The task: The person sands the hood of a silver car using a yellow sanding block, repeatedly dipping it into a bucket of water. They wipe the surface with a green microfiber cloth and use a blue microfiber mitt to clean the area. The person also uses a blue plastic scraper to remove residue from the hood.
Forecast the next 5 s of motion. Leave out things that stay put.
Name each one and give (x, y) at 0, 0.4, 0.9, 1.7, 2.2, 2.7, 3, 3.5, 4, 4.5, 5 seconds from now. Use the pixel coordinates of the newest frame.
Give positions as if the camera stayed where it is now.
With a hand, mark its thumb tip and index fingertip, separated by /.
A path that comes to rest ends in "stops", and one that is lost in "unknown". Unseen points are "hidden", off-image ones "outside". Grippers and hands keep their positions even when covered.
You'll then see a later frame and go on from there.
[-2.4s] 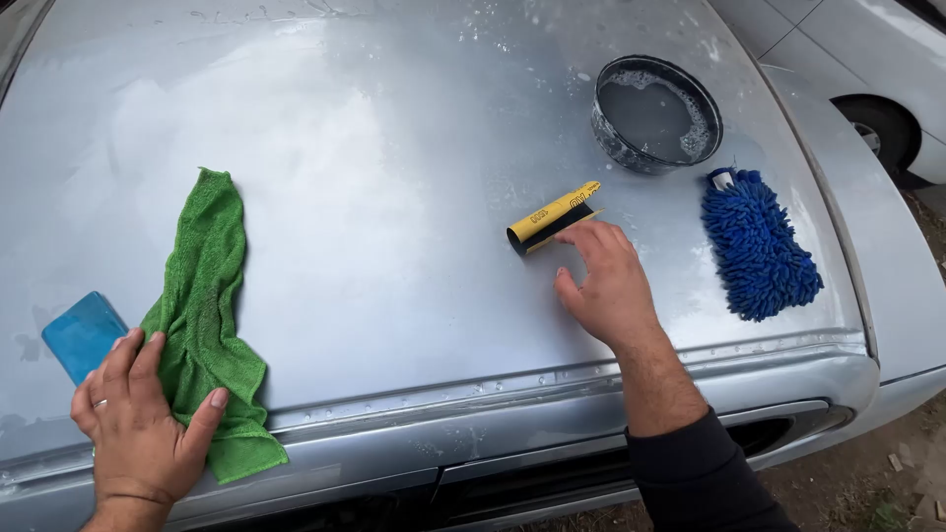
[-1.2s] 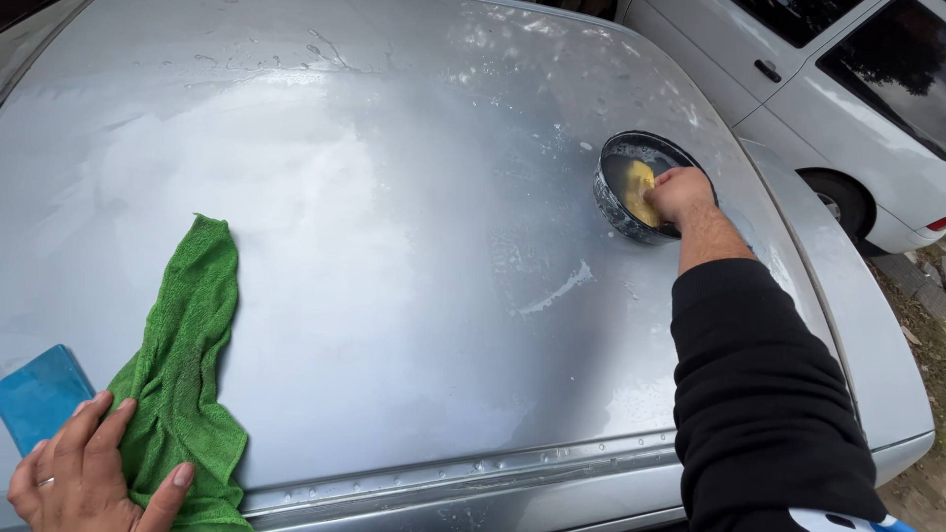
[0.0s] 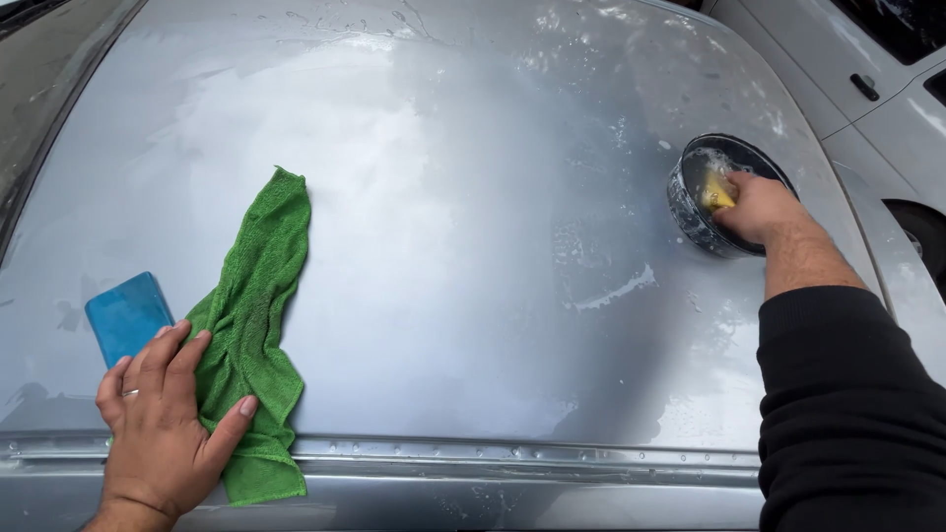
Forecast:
yellow sandpaper sheet: (718, 192) (699, 124) (459, 268) (561, 186) (476, 258) (496, 267) (507, 203) (504, 311) (498, 205) (465, 286) (453, 239)
right hand: (714, 214)/(731, 175) (711, 137)/(711, 138) (423, 325)/(458, 244) (577, 197)/(581, 169) (445, 289)/(477, 243) (429, 326)/(478, 227) (441, 245)/(487, 170) (437, 360)/(476, 253) (442, 253)/(493, 176) (403, 346)/(448, 246) (382, 296)/(431, 204)

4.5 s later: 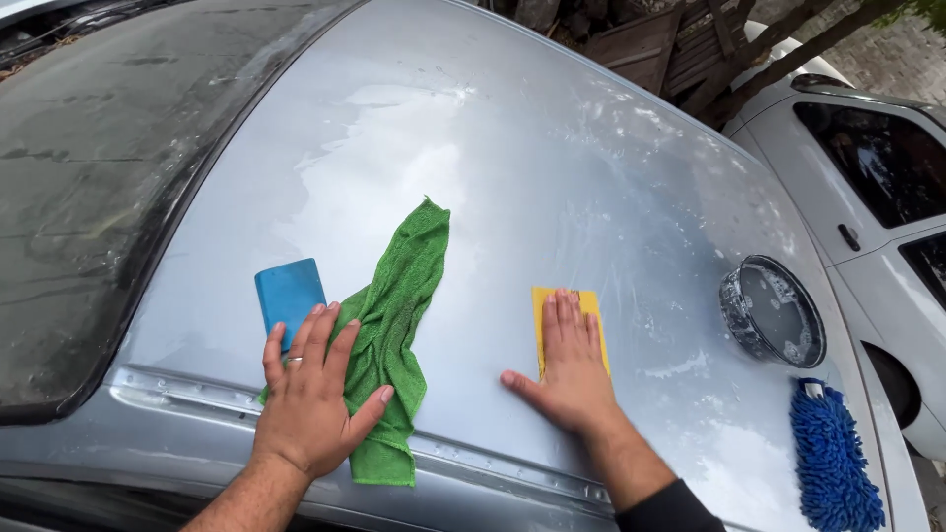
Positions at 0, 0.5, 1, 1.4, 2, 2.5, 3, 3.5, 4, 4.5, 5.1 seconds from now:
yellow sandpaper sheet: (569, 332) (567, 291) (553, 249) (533, 284) (489, 232) (490, 310) (538, 252) (575, 280) (590, 332) (618, 274) (622, 356)
left hand: (388, 383)/(355, 317) (389, 387)/(357, 319) (387, 387)/(350, 321) (392, 382)/(360, 316) (394, 391)/(376, 331) (390, 384)/(378, 326) (388, 386)/(376, 331) (390, 387)/(379, 335) (393, 382)/(377, 326) stops
right hand: (505, 370)/(558, 295) (496, 323)/(551, 257) (480, 280)/(537, 223) (458, 322)/(516, 251) (429, 267)/(483, 208) (426, 338)/(485, 255) (468, 277)/(528, 215) (504, 300)/(565, 245) (515, 358)/(577, 294) (559, 286)/(616, 245) (545, 380)/(610, 313)

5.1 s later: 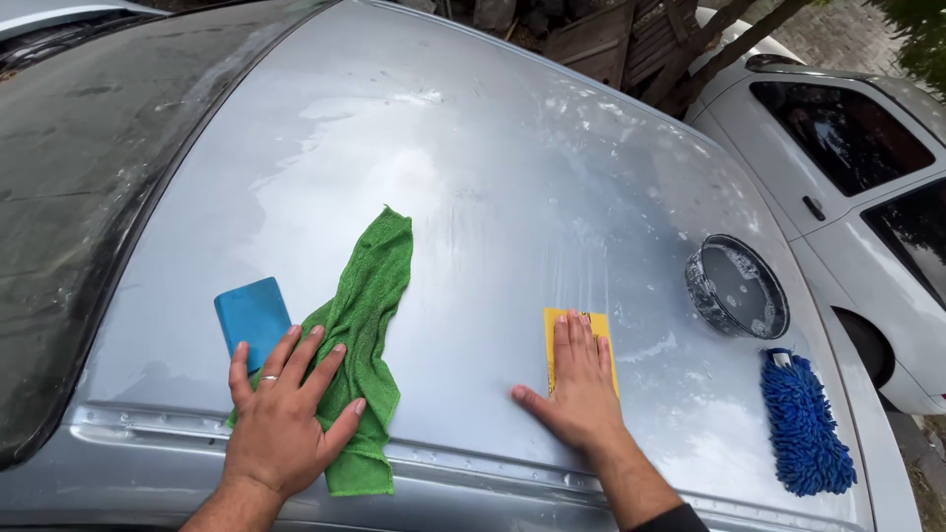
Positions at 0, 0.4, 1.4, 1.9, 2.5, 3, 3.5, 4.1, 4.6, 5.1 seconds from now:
yellow sandpaper sheet: (581, 355) (571, 346) (548, 245) (505, 284) (472, 269) (465, 249) (448, 335) (500, 254) (520, 303) (553, 336)
left hand: (354, 415)/(332, 362) (352, 424)/(329, 371) (356, 432)/(330, 377) (356, 426)/(334, 373) (352, 436)/(333, 374) (350, 430)/(329, 371) (351, 425)/(331, 370) (350, 420)/(328, 364) (344, 432)/(324, 377) (350, 418)/(324, 358)
right hand: (511, 390)/(565, 314) (509, 381)/(558, 309) (495, 263)/(536, 215) (449, 326)/(488, 253) (410, 305)/(450, 238) (399, 282)/(440, 222) (384, 409)/(418, 308) (442, 294)/(478, 232) (463, 343)/(500, 269) (493, 365)/(533, 291)

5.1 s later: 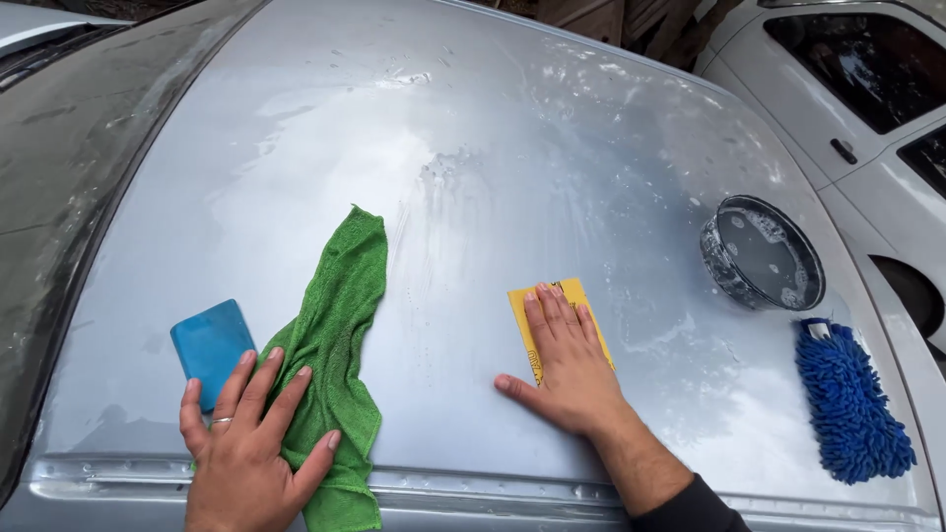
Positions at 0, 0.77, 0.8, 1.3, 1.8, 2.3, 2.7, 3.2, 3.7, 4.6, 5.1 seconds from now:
yellow sandpaper sheet: (559, 330) (567, 322) (569, 323) (568, 322) (565, 315) (568, 314) (563, 315) (563, 313) (563, 311) (612, 312) (743, 244)
green microfiber cloth: (325, 369) (324, 346) (323, 341) (448, 158) (410, 197) (382, 350) (384, 339) (363, 343) (360, 341) (335, 360) (335, 360)
left hand: (331, 437)/(299, 374) (393, 316)/(369, 254) (398, 302)/(375, 245) (530, 163)/(520, 137) (469, 223)/(469, 189) (447, 382)/(440, 330) (465, 298)/(433, 257) (328, 467)/(319, 457) (359, 482)/(339, 416) (407, 393)/(370, 320) (401, 402)/(369, 330)
right hand: (491, 366)/(534, 281) (520, 358)/(543, 290) (520, 358)/(544, 290) (521, 365)/(548, 291) (523, 355)/(541, 291) (522, 349)/(543, 287) (517, 351)/(540, 287) (515, 349)/(541, 287) (512, 347)/(542, 284) (643, 335)/(643, 336) (739, 272)/(754, 268)

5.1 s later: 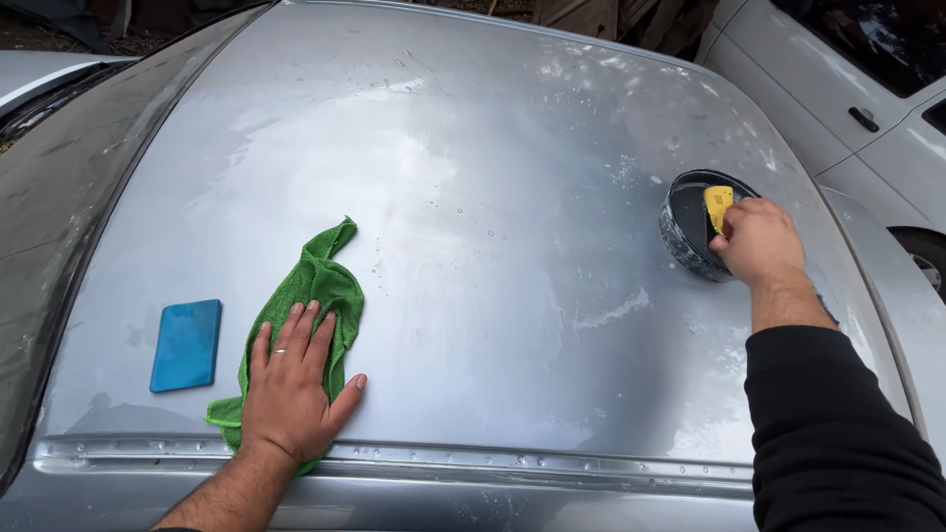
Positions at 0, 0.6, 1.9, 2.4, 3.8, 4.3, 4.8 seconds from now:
yellow sandpaper sheet: (718, 208) (744, 224) (419, 276) (399, 348) (416, 330) (455, 270) (499, 275)
right hand: (717, 238)/(730, 232) (775, 208)/(778, 208) (362, 310)/(405, 240) (352, 376)/(370, 303) (372, 346)/(400, 273) (394, 300)/(425, 237) (439, 302)/(479, 242)

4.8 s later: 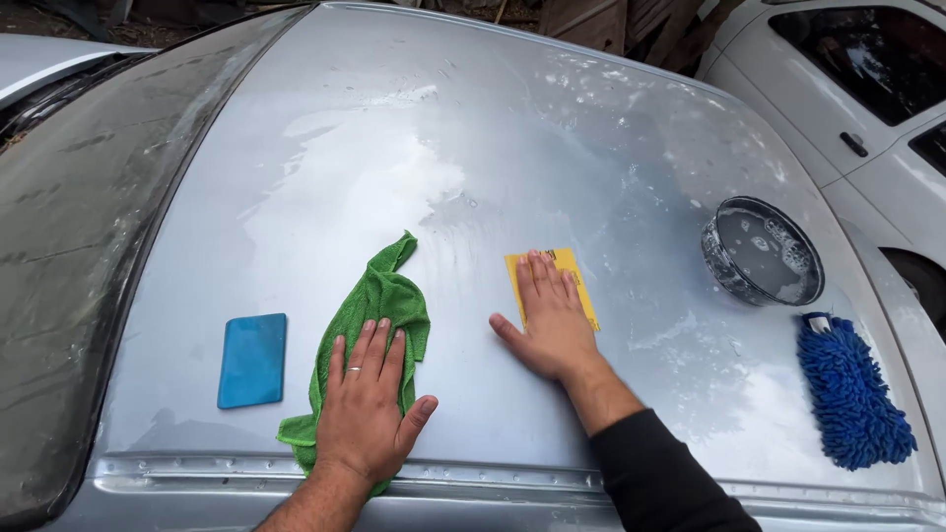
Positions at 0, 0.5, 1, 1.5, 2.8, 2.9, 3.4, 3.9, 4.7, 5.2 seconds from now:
yellow sandpaper sheet: (550, 293) (579, 338) (574, 267) (570, 325) (583, 292) (580, 306) (572, 222) (577, 241) (589, 266) (601, 312)
left hand: (433, 398)/(391, 337) (431, 392)/(383, 334) (428, 393)/(386, 335) (423, 407)/(384, 329) (605, 354)/(560, 273) (604, 362)/(559, 279) (606, 270)/(553, 199) (611, 296)/(559, 220) (612, 323)/(573, 242) (629, 368)/(579, 279)
right hand: (487, 320)/(520, 258) (512, 378)/(548, 302) (517, 296)/(558, 240) (700, 251)/(661, 228) (738, 293)/(666, 264) (738, 296)/(663, 268) (754, 294)/(670, 266) (744, 292)/(664, 268) (746, 291)/(662, 265) (737, 296)/(656, 275)

